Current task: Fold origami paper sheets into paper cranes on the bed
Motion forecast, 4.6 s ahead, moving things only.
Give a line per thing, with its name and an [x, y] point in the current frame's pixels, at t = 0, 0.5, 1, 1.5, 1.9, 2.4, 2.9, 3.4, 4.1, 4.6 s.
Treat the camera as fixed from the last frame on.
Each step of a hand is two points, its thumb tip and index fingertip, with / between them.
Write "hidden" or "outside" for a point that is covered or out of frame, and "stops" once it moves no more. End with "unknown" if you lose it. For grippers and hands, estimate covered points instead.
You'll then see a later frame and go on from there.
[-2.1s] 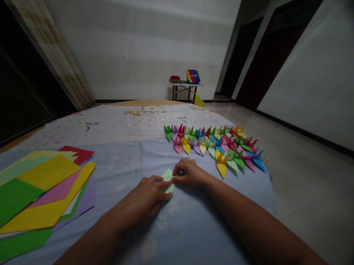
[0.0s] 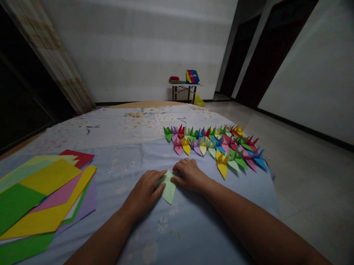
light green folded origami paper: [168, 187] [168, 194] [170, 182] [170, 183] [170, 183] [170, 183] [170, 181] [171, 178] [171, 177] [173, 181]
left hand: [164, 184]/[169, 173] [163, 182]/[168, 172] [164, 180]/[166, 168] [168, 193]/[173, 178] [162, 193]/[167, 185] [166, 191]/[168, 186] [162, 190]/[168, 187] [167, 183]/[168, 185] [168, 177]/[169, 180] [169, 177]/[168, 180]
right hand: [171, 181]/[174, 174] [169, 189]/[172, 179] [170, 177]/[172, 170] [171, 176]/[172, 170] [172, 177]/[172, 169] [173, 188]/[173, 182] [176, 197]/[175, 187] [176, 191]/[175, 189] [173, 193]/[175, 192] [178, 187]/[174, 183]

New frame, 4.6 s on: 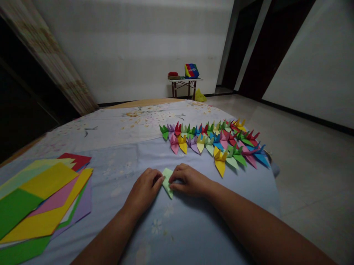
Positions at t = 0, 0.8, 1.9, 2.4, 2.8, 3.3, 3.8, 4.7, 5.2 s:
left hand: [164, 178]/[163, 181] [165, 193]/[169, 184] [154, 209]/[167, 188] [155, 212]/[170, 191] [157, 212]/[169, 191] [153, 212]/[168, 195] [151, 214]/[170, 196] [151, 222]/[171, 198] [152, 225]/[171, 198]
right hand: [172, 188]/[169, 184] [172, 194]/[167, 191] [173, 181]/[169, 178] [172, 181]/[168, 179] [172, 181]/[169, 179] [172, 181]/[170, 180] [170, 184]/[169, 181] [168, 187]/[171, 180] [172, 180]/[169, 181]

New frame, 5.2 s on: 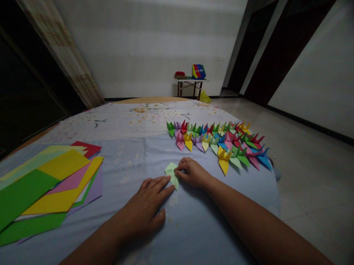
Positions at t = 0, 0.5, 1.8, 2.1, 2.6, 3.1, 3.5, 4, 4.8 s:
left hand: [158, 211]/[177, 189] [159, 211]/[176, 189] [159, 208]/[176, 189] [160, 207]/[174, 185] [161, 207]/[174, 184] [161, 202]/[174, 182] [160, 200]/[173, 181] [157, 201]/[174, 183] [160, 209]/[178, 191]
right hand: [177, 173]/[175, 174] [176, 175]/[174, 173] [177, 170]/[176, 170] [177, 170]/[176, 169] [177, 171]/[175, 169] [174, 182]/[174, 174] [174, 189]/[173, 174] [175, 189]/[173, 175] [179, 179]/[172, 174]

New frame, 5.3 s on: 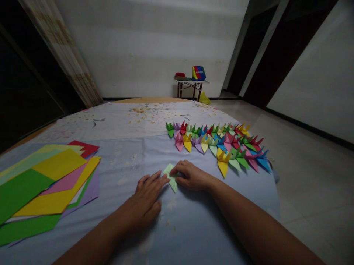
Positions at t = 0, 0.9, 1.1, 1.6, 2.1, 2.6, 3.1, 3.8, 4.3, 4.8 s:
left hand: [157, 203]/[171, 183] [169, 201]/[176, 182] [168, 201]/[175, 180] [168, 206]/[177, 185] [173, 208]/[178, 190] [174, 211]/[177, 192] [168, 210]/[179, 195] [168, 213]/[180, 194] [169, 207]/[180, 194] [165, 173]/[164, 160]
right hand: [178, 180]/[171, 176] [178, 170]/[173, 166] [174, 169]/[174, 162] [170, 168]/[172, 161] [165, 179]/[168, 169] [165, 158]/[168, 158] [174, 174]/[175, 170] [172, 174]/[176, 168] stops

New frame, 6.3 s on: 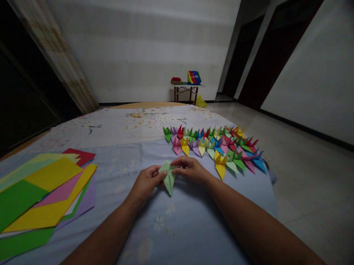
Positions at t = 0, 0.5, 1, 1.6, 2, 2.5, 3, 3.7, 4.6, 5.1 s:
left hand: [170, 173]/[169, 171] [172, 175]/[171, 173] [172, 176]/[172, 173] [172, 175]/[171, 172] [171, 173]/[167, 169] [169, 171]/[163, 164] [169, 172]/[163, 169] [168, 170]/[170, 167] stops
right hand: [172, 172]/[172, 165] [173, 175]/[174, 175] [172, 175]/[173, 175] [172, 174]/[172, 165] [171, 173]/[171, 165] [171, 172]/[170, 164] [171, 173]/[171, 169] [171, 171]/[172, 164] [173, 171]/[171, 170] [174, 170]/[171, 168]

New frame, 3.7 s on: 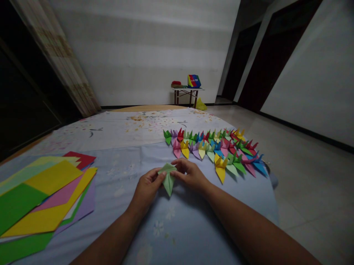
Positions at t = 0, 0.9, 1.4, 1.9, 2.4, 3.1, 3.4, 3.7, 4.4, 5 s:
light green folded origami paper: [168, 178] [170, 184] [172, 183] [173, 184] [173, 187] [172, 185] [172, 184] [172, 182] [172, 178] [169, 178]
left hand: [168, 173]/[170, 170] [167, 175]/[169, 173] [168, 174]/[170, 172] [171, 175]/[170, 171] [171, 176]/[169, 178] [170, 173]/[169, 178] [170, 173]/[170, 177] [168, 172]/[168, 175] stops
right hand: [171, 174]/[172, 167] [173, 174]/[171, 173] [174, 173]/[171, 172] [172, 174]/[174, 175] [169, 175]/[172, 178] [171, 172]/[174, 177] [173, 171]/[174, 176] [174, 169]/[174, 170] [175, 166]/[178, 169] [174, 175]/[172, 161]

